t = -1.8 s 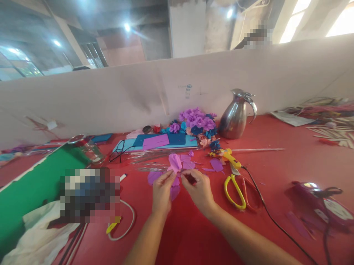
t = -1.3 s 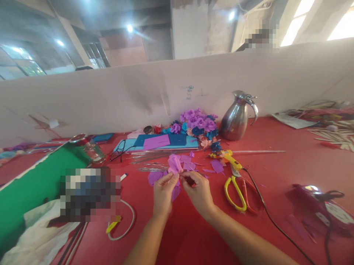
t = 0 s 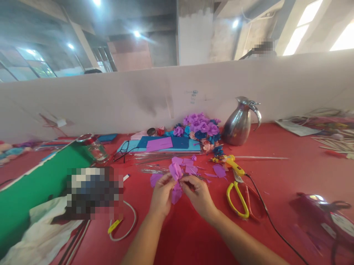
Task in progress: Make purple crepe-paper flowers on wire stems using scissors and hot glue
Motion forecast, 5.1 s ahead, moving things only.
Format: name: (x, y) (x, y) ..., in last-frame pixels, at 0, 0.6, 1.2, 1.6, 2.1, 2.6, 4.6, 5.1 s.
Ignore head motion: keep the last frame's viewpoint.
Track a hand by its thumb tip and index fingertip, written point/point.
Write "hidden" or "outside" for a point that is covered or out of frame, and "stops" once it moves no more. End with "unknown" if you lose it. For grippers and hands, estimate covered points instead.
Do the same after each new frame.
purple crepe-paper flower on wire stem: (175, 172) (173, 173) (176, 172) (176, 174) (180, 174) (191, 180) (184, 172) (189, 190)
scissors with yellow and red handles: (240, 191) (240, 191) (240, 191) (240, 191) (240, 191) (240, 191) hidden (249, 239)
left hand: (179, 177)/(178, 175) (172, 174)/(173, 163) (180, 179)/(181, 175) (181, 178)/(183, 175) (183, 179)/(186, 175) (192, 187)/(191, 191) (181, 181)/(180, 179) (186, 190)/(184, 195)
right hand: (182, 184)/(177, 185) (182, 183)/(179, 188) (182, 183)/(180, 188) (182, 182)/(180, 187) (189, 174)/(186, 175) (193, 173)/(192, 183) unknown

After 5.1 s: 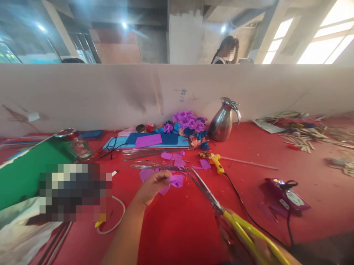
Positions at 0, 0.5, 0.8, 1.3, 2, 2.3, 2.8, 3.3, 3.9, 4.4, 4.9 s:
purple crepe-paper flower on wire stem: (176, 180) (180, 181) (181, 182) (181, 182) (181, 184) (181, 187) (165, 165) (165, 159) (175, 159) (168, 157) (164, 154)
scissors with yellow and red handles: (226, 216) (215, 223) (213, 218) (212, 218) (219, 220) (225, 220) (206, 190) (204, 179) stops
yellow hot glue gun: (215, 160) (215, 160) (215, 160) (215, 160) (215, 160) (215, 160) (215, 160) (215, 160) (215, 160) (215, 160) (224, 145)
left hand: (174, 179)/(172, 185) (177, 180)/(175, 186) (177, 180)/(175, 187) (177, 181)/(176, 186) (177, 183)/(175, 188) (179, 184)/(177, 189) (166, 172)/(165, 169) (169, 165)/(166, 165) (178, 168)/(177, 167) (171, 164)/(168, 165) (167, 163)/(163, 164)
right hand: (246, 234)/(223, 217) (222, 248)/(211, 215) (221, 237)/(209, 213) (217, 231)/(208, 214) (221, 230)/(210, 215) (227, 234)/(216, 215) (208, 195)/(206, 187) (186, 171)/(185, 174) (178, 168)/(178, 167) (217, 165)/(219, 164) (214, 151)/(217, 150)

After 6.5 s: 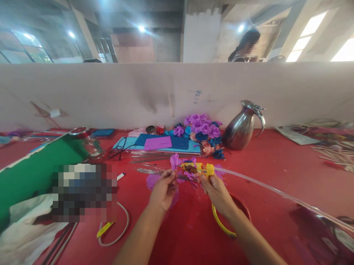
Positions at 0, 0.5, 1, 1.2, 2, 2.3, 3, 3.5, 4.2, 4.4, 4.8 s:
purple crepe-paper flower on wire stem: (174, 162) (174, 162) (175, 162) (175, 161) (182, 164) (185, 166) (184, 169) stops
yellow hot glue gun: (200, 169) (203, 168) (205, 167) (220, 160) (238, 171) stops
left hand: (178, 173)/(173, 174) (178, 173)/(172, 174) (179, 173)/(173, 173) (179, 173)/(174, 173) (184, 177)/(181, 176) (187, 180)/(182, 179) (187, 177)/(187, 173) (185, 175)/(182, 170) (187, 177)/(183, 169) (181, 172)/(179, 166) (182, 173)/(180, 171)
right hand: (201, 175)/(200, 184) (204, 173)/(203, 183) (205, 172)/(205, 183) (219, 161)/(217, 173) (184, 174)/(180, 176) (187, 178)/(186, 178) (189, 181)/(186, 182) stops

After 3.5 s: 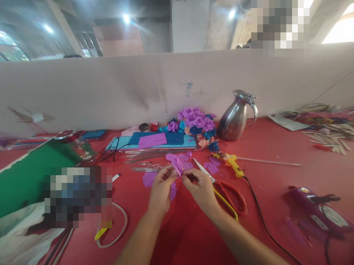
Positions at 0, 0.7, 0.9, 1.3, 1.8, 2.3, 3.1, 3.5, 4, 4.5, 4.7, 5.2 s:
purple crepe-paper flower on wire stem: (178, 166) (176, 166) (177, 167) (177, 165) (176, 166) (181, 166) (180, 167) (180, 165) (179, 165) (188, 170) (190, 174) (193, 179)
left hand: (179, 172)/(176, 167) (181, 172)/(177, 165) (175, 168)/(173, 162) (175, 169)/(174, 168) (180, 173)/(171, 165) (180, 174)/(171, 165) (183, 175)/(181, 173) (183, 174)/(184, 172) (182, 174)/(184, 170) (187, 176)/(190, 176) (187, 178)/(190, 180) (187, 181)/(191, 184)
right hand: (185, 177)/(180, 178) (184, 178)/(180, 178) (184, 178)/(180, 179) (185, 176)/(181, 177) (184, 178)/(180, 179) (184, 174)/(182, 175) (182, 174)/(184, 175) (184, 173)/(186, 175) (184, 174)/(184, 174) (197, 164)/(191, 167) (193, 167)/(191, 169) (194, 176)/(193, 179)

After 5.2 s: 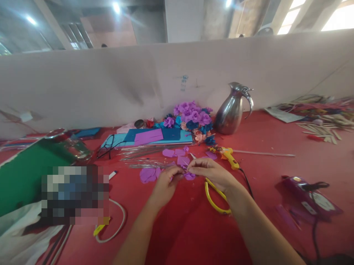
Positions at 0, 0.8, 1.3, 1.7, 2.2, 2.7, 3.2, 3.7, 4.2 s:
purple crepe-paper flower on wire stem: (189, 174) (184, 166) (180, 163) (177, 159) (178, 161) (179, 161) (180, 162) (182, 165) (184, 166)
left hand: (183, 176)/(187, 179) (182, 172)/(183, 173) (181, 168)/(183, 169) (180, 169)/(178, 167) (182, 171)/(180, 168) (181, 172)/(178, 169) (180, 172)/(179, 169) (183, 172)/(183, 170) (184, 174)/(184, 172)
right hand: (189, 170)/(188, 173) (191, 164)/(188, 161) (182, 170)/(185, 167) (182, 169)/(182, 170) (182, 171)/(182, 173) (183, 172)/(180, 172) (183, 171)/(181, 173) (187, 168)/(187, 169) (189, 164)/(188, 166)

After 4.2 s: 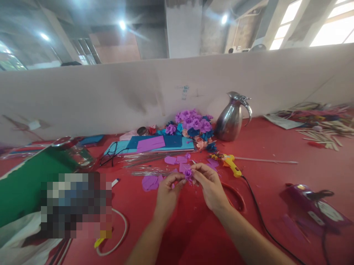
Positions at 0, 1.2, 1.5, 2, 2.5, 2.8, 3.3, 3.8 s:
purple crepe-paper flower on wire stem: (188, 173) (184, 169) (185, 171) (181, 168) (182, 168) (181, 167) (175, 165) (168, 164)
scissors with yellow and red handles: (224, 191) (224, 191) (224, 191) (224, 191) (224, 191) (224, 191) (224, 191) (215, 194)
left hand: (187, 181)/(187, 180) (185, 179)/(185, 176) (188, 182)/(187, 178) (184, 179)/(181, 176) (184, 179)/(183, 176) (183, 177)/(181, 175) (178, 174)/(176, 174) (171, 172)/(170, 170)
right hand: (192, 171)/(191, 173) (191, 179)/(184, 177) (191, 170)/(188, 172) (183, 179)/(185, 177) (185, 177)/(183, 179) (187, 177)/(184, 171) (226, 205)/(218, 191) (231, 205)/(219, 188)

